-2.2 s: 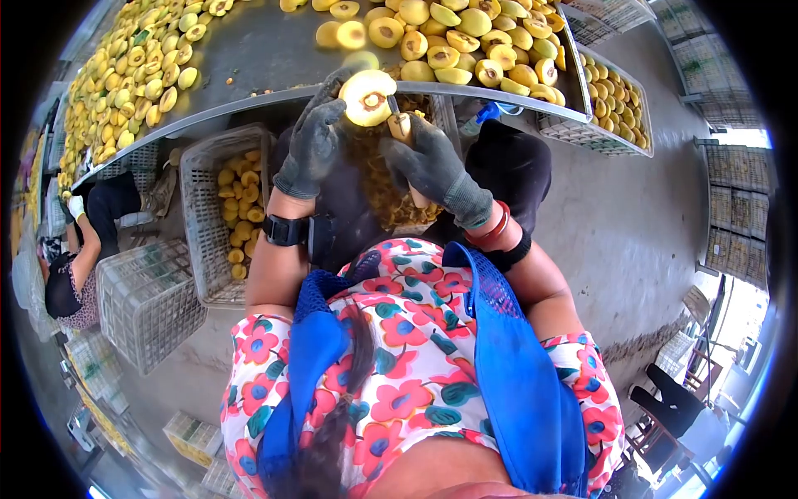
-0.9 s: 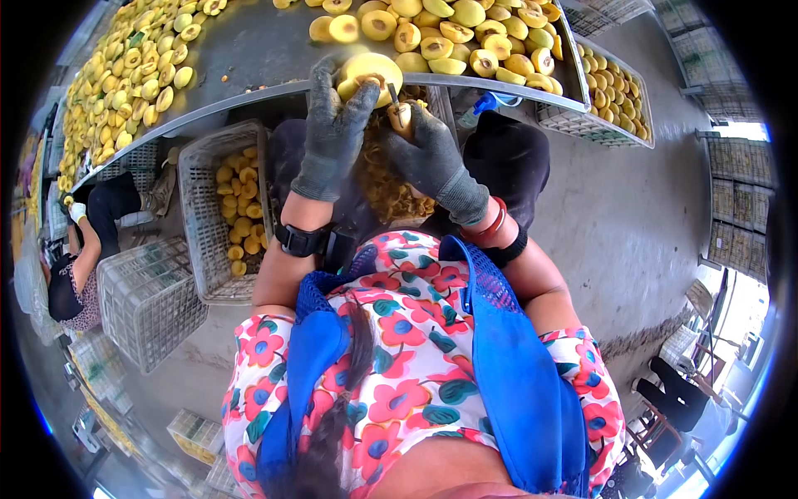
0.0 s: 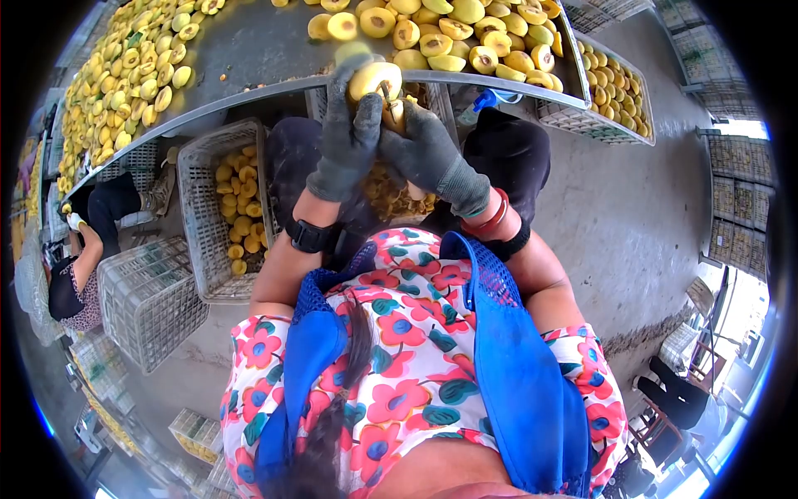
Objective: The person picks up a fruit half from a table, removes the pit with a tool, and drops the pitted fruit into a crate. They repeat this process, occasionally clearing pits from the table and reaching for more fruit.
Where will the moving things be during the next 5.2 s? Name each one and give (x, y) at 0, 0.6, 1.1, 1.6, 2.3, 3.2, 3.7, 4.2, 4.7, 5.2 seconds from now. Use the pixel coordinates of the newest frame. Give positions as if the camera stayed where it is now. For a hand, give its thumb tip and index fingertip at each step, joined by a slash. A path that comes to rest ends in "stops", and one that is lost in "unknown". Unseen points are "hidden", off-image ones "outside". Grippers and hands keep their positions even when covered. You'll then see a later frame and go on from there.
wooden-handled pitting tool: (395, 114) (393, 135) (381, 153) (396, 144) (409, 148) (412, 114) (441, 104) (443, 106) (438, 106) (434, 101)
yellow peach half: (375, 82) (382, 101) (344, 100) hidden hidden hidden hidden hidden hidden hidden
greenish-yellow peach half: (353, 54) (353, 54) (353, 54) (353, 54) (359, 39) (394, 85) (400, 92) (401, 104) (405, 112) (373, 100)
left hand: (376, 97)/(359, 65) (377, 109)/(385, 83) (331, 99)/(335, 78) (193, 146)/(180, 144) (364, 41)/(354, 29) (373, 116)/(367, 60) (386, 116)/(366, 65) (389, 125)/(375, 75) (401, 129)/(391, 81) (381, 115)/(351, 70)
right hand: (374, 126)/(372, 116) (384, 160)/(388, 167) (381, 189)/(366, 182) (396, 161)/(400, 151) (400, 163)/(406, 153) (394, 128)/(396, 119) (415, 106)/(409, 101) (412, 114)/(418, 102) (409, 121)/(416, 110) (406, 112)/(412, 96)

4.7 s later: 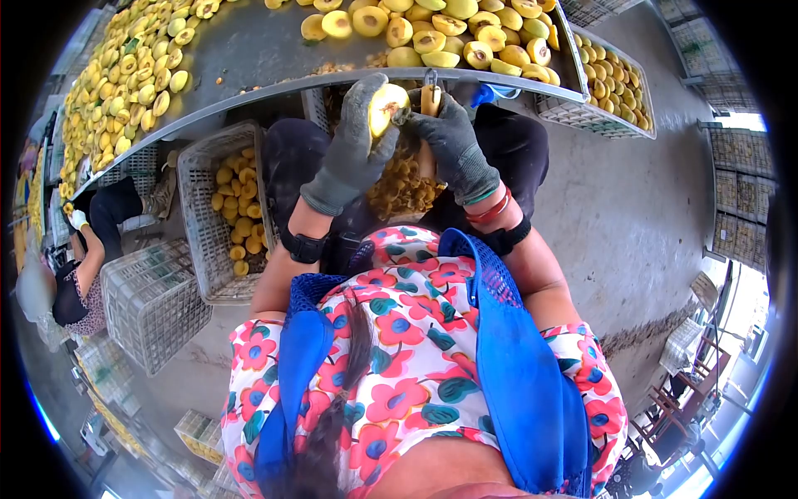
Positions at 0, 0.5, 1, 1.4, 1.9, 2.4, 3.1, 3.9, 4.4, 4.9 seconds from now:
wooden-handled pitting tool: (430, 102) (426, 98) (429, 104) (390, 121) (388, 116) (383, 110) (378, 110) (373, 111) (372, 114) (372, 125)
greenish-yellow peach half: (387, 110) (356, 99) (350, 99) (351, 99) (355, 95) (349, 89) (347, 89) (344, 88) (343, 92) (348, 105)
left hand: (393, 127)/(380, 79) (372, 114)/(340, 70) (359, 105)/(333, 72) (352, 108)/(338, 72) (366, 107)/(345, 74) (357, 99)/(339, 69) (351, 102)/(338, 70) (351, 100)/(330, 69) (349, 101)/(328, 70) (354, 108)/(343, 75)
right hand: (401, 118)/(408, 108) (398, 110)/(403, 94) (405, 104)/(418, 91) (370, 136)/(385, 114) (371, 131)/(373, 122) (368, 126)/(372, 118) (361, 130)/(369, 116) (356, 122)/(362, 125) (357, 137)/(363, 144) (361, 145)/(362, 155)

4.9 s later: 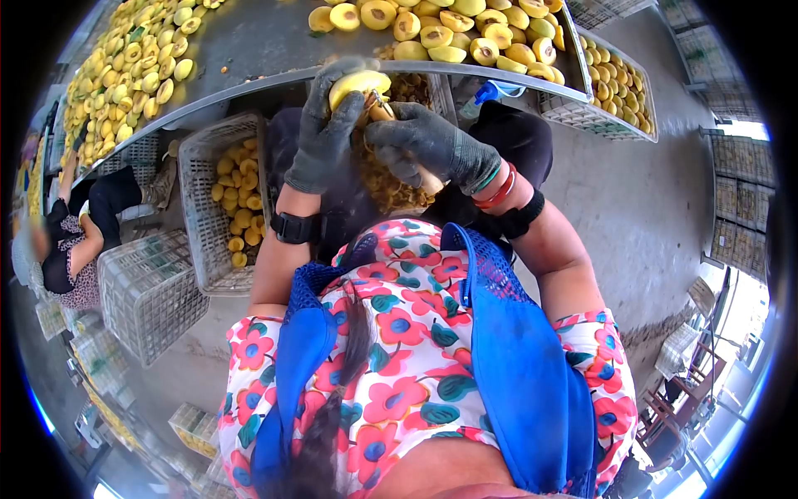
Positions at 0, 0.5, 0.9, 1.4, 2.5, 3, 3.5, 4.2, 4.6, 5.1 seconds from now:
wooden-handled pitting tool: (380, 114) (374, 116) (373, 115) (377, 115) (376, 121) (379, 131) (379, 124) (393, 122) (389, 138) (402, 140)
greenish-yellow peach half: (359, 90) (350, 92) (350, 91) (354, 91) (354, 94) (361, 101) (358, 93) (238, 144) hidden hidden
left hand: (363, 96)/(353, 63) (356, 96)/(341, 66) (353, 96)/(336, 66) (358, 97)/(344, 66) (361, 102)/(353, 71) (370, 109)/(379, 77) (339, 85)/(344, 70) (222, 139)/(225, 126) (224, 211)/(211, 213) (383, 129)/(373, 129)
right hand: (368, 133)/(369, 143) (358, 138)/(361, 136) (360, 139)/(361, 138) (368, 144)/(364, 137) (365, 150)/(363, 147) (372, 152)/(383, 155) (368, 147)/(376, 140) (385, 136)/(389, 113) (384, 152)/(391, 134) (382, 162)/(385, 150)

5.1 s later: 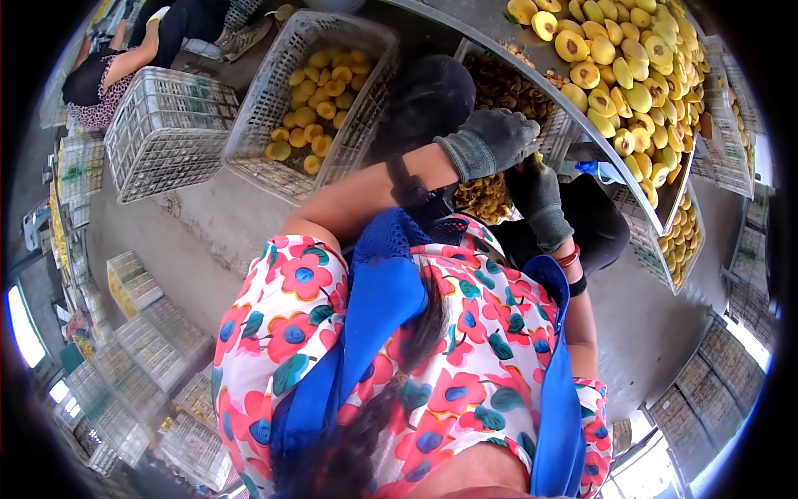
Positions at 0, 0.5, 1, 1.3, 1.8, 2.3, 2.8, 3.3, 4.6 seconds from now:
wooden-handled pitting tool: (534, 163) (528, 167) (551, 160) (565, 147) (573, 139) (568, 140) (561, 147) (537, 157) (588, 132)
yellow peach half: (544, 25) (544, 25) (541, 28) (551, 41) (564, 99) (567, 105) (561, 108) hidden hidden
yellow peach half: (571, 46) (571, 46) (571, 46) (571, 46) (571, 46) (571, 46) (571, 46) (571, 46) (592, 96)
left hand: (533, 146)/(524, 138) (543, 63)/(542, 44) (551, 34)/(542, 8) (560, 46)/(548, 29) (572, 103)/(574, 85) (573, 113)/(571, 91) (565, 104)/(566, 90) (355, 26)/(335, 11) (584, 93)/(584, 76)
right hand: (504, 168)/(513, 160) (513, 178)/(521, 162) (543, 162)/(549, 161) (555, 152)/(566, 149) (558, 140)/(573, 137) (551, 142)/(562, 135) (545, 160)/(543, 168) (526, 167)/(534, 161) (574, 139)/(589, 130)

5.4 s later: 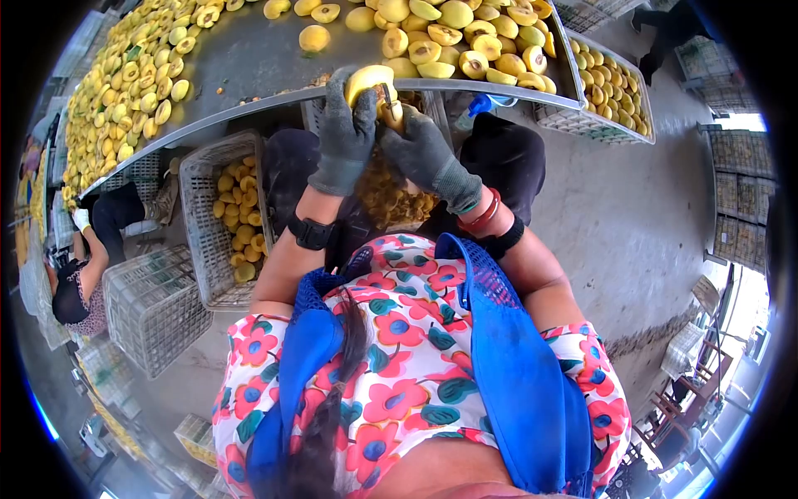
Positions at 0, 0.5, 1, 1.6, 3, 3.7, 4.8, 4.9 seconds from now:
wooden-handled pitting tool: (393, 114) (390, 118) (387, 121) (384, 143) (403, 163) (411, 119) (401, 123) (400, 123)
yellow peach half: (369, 86) (370, 89) (368, 91) (369, 110) hidden hidden hidden hidden
yellow peach half: (394, 44) (394, 44) (394, 44) (394, 44) (394, 44) (369, 65) (376, 95) (376, 95)
left hand: (361, 90)/(353, 69) (369, 94)/(355, 77) (362, 94)/(351, 75) (361, 115)/(360, 93) (375, 49)/(380, 26) (371, 67)/(363, 56) (383, 99)/(367, 77) (382, 99)/(365, 79)
right hand: (382, 135)/(379, 122) (380, 134)/(383, 119) (374, 136)/(377, 117) (384, 170)/(385, 173) (398, 175)/(404, 168) (403, 133)/(414, 120) (392, 142)/(388, 123) (388, 142)/(385, 123)

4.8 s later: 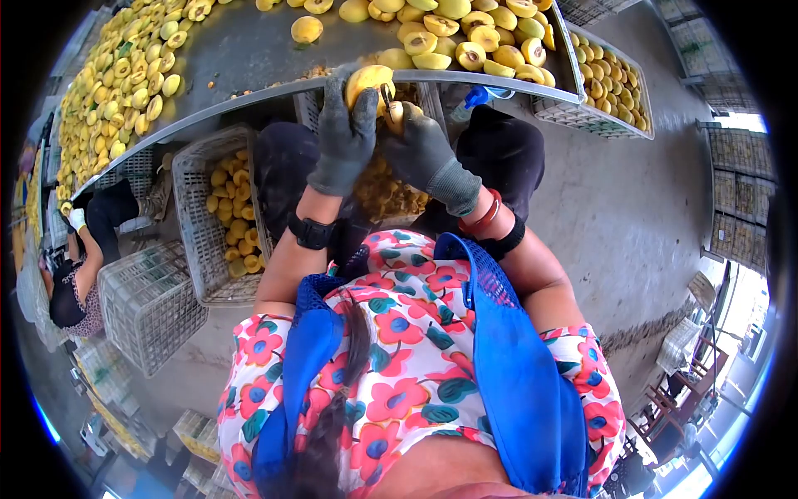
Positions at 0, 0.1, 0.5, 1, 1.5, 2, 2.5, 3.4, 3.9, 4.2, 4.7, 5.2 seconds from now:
wooden-handled pitting tool: (395, 116) (394, 116) (389, 114) (383, 118) (380, 128) (382, 143) (381, 157) (390, 156) (414, 142) (420, 132) (399, 118) (399, 124)
yellow peach half: (369, 87) (369, 87) (363, 88) (364, 88) (361, 97) (361, 109) (366, 126) hidden hidden hidden hidden hidden
yellow peach half: (420, 42) (420, 42) (420, 42) (420, 42) (420, 42) (420, 42) (420, 42) (420, 42) (423, 41) (403, 46) (370, 83) (375, 94)
left hand: (377, 91)/(360, 69) (376, 91)/(358, 70) (360, 95)/(350, 69) (367, 98)/(348, 68) (363, 102)/(347, 77) (358, 118)/(361, 83) (370, 134)/(378, 105) (201, 205)/(193, 206) (423, 43)/(414, 24) (409, 54)/(393, 38) (372, 82)/(370, 70) (371, 94)/(366, 68)
right hand: (386, 135)/(382, 115) (382, 135)/(379, 116) (375, 131)/(380, 112) (365, 137)/(370, 108) (364, 153)/(366, 148) (374, 168)/(374, 172) (377, 183)/(381, 188) (387, 175)/(392, 176) (404, 161)/(403, 154) (409, 148)/(410, 146) (383, 136)/(382, 125) (385, 140)/(382, 141)

